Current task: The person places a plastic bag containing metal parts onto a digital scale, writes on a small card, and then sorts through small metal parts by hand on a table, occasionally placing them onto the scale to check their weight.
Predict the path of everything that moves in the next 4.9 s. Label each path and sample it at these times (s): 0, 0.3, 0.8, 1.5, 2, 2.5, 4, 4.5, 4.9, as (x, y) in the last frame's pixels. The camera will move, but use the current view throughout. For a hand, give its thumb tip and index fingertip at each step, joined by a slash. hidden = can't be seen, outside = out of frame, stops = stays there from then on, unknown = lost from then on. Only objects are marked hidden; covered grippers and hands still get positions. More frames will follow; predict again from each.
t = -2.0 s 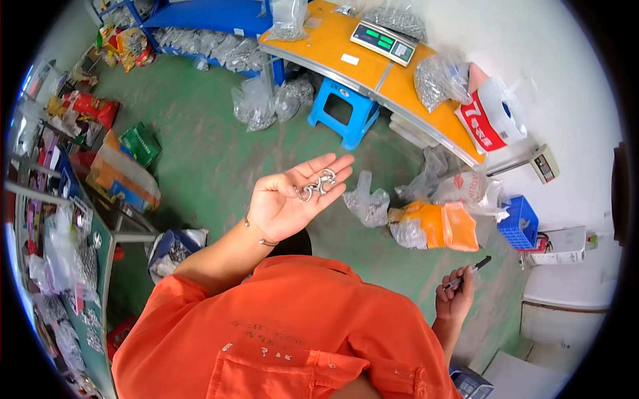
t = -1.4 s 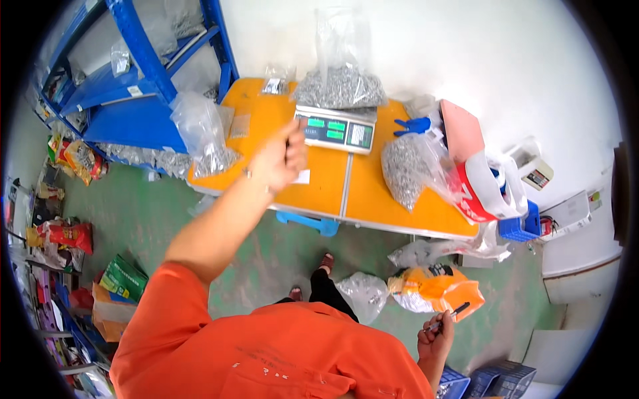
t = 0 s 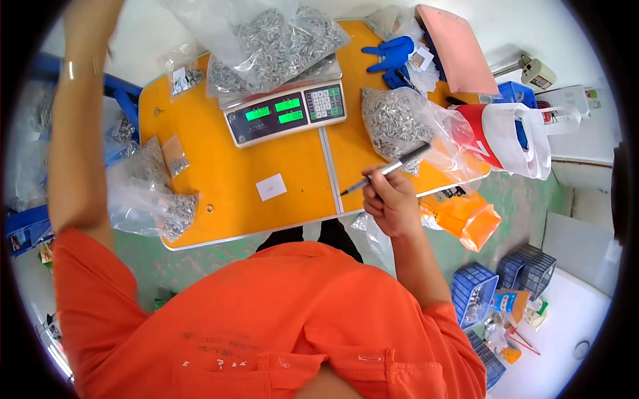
black and silver marker pen: (385, 169) (303, 170) (261, 159) (314, 218) (315, 236) (325, 230) (280, 195) (291, 209) outside
small white card: (271, 187) (271, 187) (271, 187) (271, 187) (271, 187) (271, 187) (270, 185) (271, 199) (248, 171)
small bunch of metal pieces: (404, 214) (387, 203) (360, 187) hidden hidden hidden hidden hidden hidden
right hand: (376, 168)/(366, 172) (312, 171)/(297, 185) (392, 156)/(355, 159) (453, 109)/(452, 109) (305, 237)/(306, 232) (319, 220)/(315, 213) (277, 180)/(271, 171) (287, 187)/(284, 177) outside

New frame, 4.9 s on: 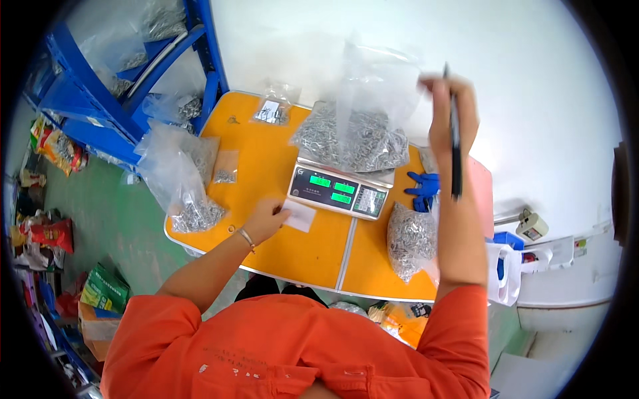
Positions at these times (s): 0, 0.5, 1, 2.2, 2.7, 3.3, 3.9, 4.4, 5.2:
large clear bag of metal parts: (351, 130) (351, 130) (351, 130) (351, 130) (351, 130) (351, 130) (351, 130) (369, 135) (332, 153)
black and silver marker pen: (453, 135) (382, 122) (388, 129) (282, 256) (276, 250) (280, 249) (293, 239) stops
small white card: (299, 215) (265, 225) (259, 231) stops
left hand: (289, 212)/(286, 212) (255, 223)/(255, 221) (248, 229)/(249, 228) (254, 238)/(253, 238) (252, 238)/(248, 233) (230, 239)/(229, 233) (228, 233)/(228, 219) (344, 130)/(333, 90) (372, 71)/(360, 94)
right hand: (435, 79)/(435, 80) (372, 116)/(371, 113) (368, 136)/(365, 132) (276, 242)/(279, 241) (272, 238)/(271, 235) (276, 237)/(276, 233) (326, 231)/(334, 215) (392, 147)/(410, 131) (407, 102)/(396, 100)

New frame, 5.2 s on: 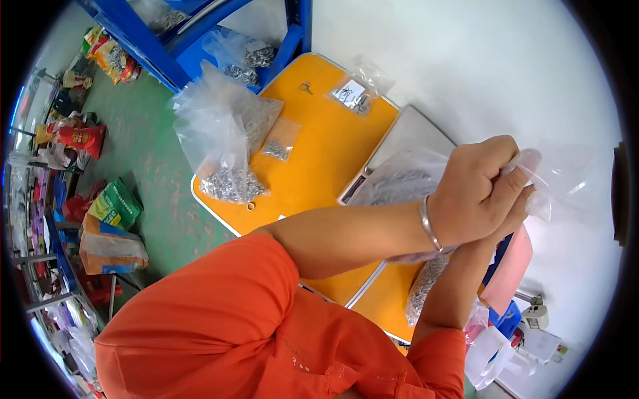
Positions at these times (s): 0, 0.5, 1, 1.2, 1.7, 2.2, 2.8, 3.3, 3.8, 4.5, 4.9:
large clear bag of metal parts: (409, 190) (291, 128) (271, 128) (276, 135) (274, 141) (272, 140) (278, 135) (279, 130) (296, 122) stops
digital scale: (404, 155) (404, 155) (404, 155) (404, 155) (404, 155) (404, 155) (413, 176) (417, 177) (416, 182) (420, 186) (410, 186)
left hand: (526, 162)/(493, 175) (260, 106)/(238, 85) (234, 81)/(246, 93) (224, 91)/(233, 100) (228, 91)/(237, 102) (237, 97)/(242, 107) (235, 100)/(239, 111) (243, 117)/(235, 110) (326, 172)/(328, 164) (324, 171)/(326, 167) (359, 149)/(366, 156)
right hand: (511, 175)/(499, 162) (318, 60)/(331, 59) (298, 124)/(312, 101) (352, 186)/(355, 170) (366, 172)/(368, 160) (382, 162)/(381, 147) (358, 194)/(377, 176) (367, 186)/(374, 178) (360, 168)/(366, 161) (353, 166)/(359, 156) (446, 291)/(454, 282)

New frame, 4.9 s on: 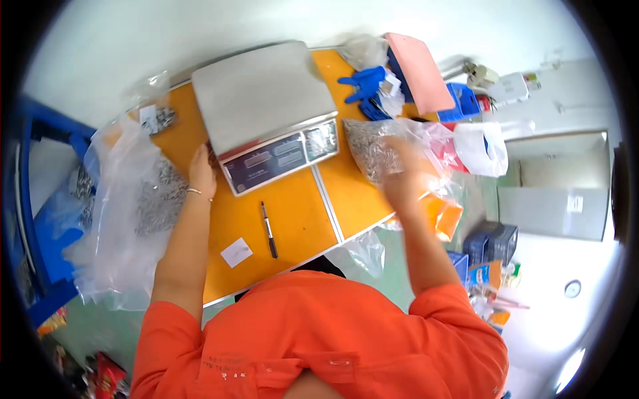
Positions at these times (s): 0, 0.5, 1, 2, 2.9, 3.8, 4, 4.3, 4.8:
digital scale: (268, 115) (275, 112) (276, 110) (288, 109) stops
left hand: (202, 144)/(213, 139) (201, 126)/(212, 128) (213, 126)/(219, 128) (227, 119)/(231, 121) (226, 149)/(230, 141) (234, 137)/(240, 134) (234, 143)/(242, 143) (238, 151)/(241, 154) (241, 130)/(243, 124)
right hand: (386, 158)/(384, 144) (420, 157)/(417, 150) (323, 87)/(326, 93) (336, 99)/(337, 95) (393, 144)/(397, 124) (399, 140)/(404, 129) (399, 139)/(404, 129) (398, 145)/(408, 128) (406, 147)/(415, 133)

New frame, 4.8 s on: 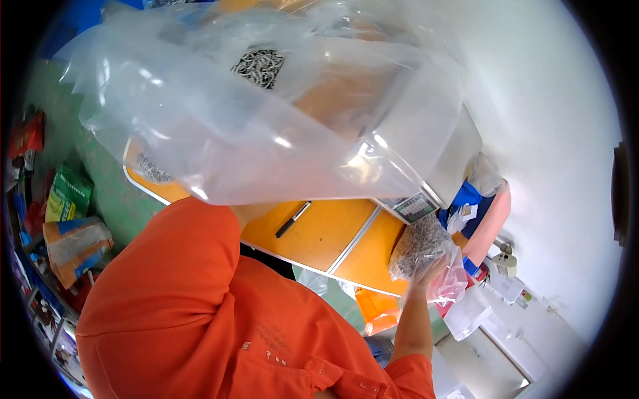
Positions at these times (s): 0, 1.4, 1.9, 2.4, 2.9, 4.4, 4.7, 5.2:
black and silver marker pen: (294, 218) (294, 218) (304, 210) (256, 161) (242, 179) stops
handful of small curved metal parts: hidden hidden (422, 280) (435, 296) (358, 280) (309, 225) stops
left hand: (365, 113)/(370, 110) (306, 171)/(312, 166) (312, 208)/(313, 197) (255, 173)/(252, 170) (277, 218)/(279, 212) (286, 255)/(295, 261) (301, 260)/(310, 266) (305, 262)/(314, 267)
right hand: (429, 253)/(442, 250) (427, 246)/(433, 245) (440, 266)/(434, 267) (450, 288)/(446, 287) (377, 265)/(367, 266) (335, 253)/(337, 247) (325, 247)/(329, 242) (332, 254)/(335, 251)

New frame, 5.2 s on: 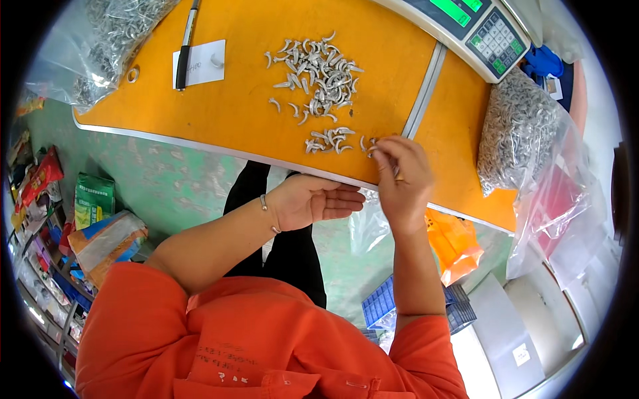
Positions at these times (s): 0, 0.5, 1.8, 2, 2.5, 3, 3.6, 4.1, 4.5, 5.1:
left hand: (341, 175)/(359, 184) (346, 170)/(366, 179) (342, 170)/(361, 183) (342, 171)/(362, 183) (340, 170)/(360, 183) (341, 170)/(359, 181) (340, 168)/(354, 176) (331, 164)/(348, 174) (330, 164)/(346, 171) (325, 157)/(343, 164)
right hand: (386, 150)/(390, 142) (380, 163)/(380, 154) (364, 149)/(350, 136) (364, 136)/(355, 123) (359, 146)/(355, 129) (347, 149)/(342, 132) (337, 148)/(329, 133) (339, 146)/(334, 132) (330, 151)/(332, 139) (325, 152)/(329, 143)

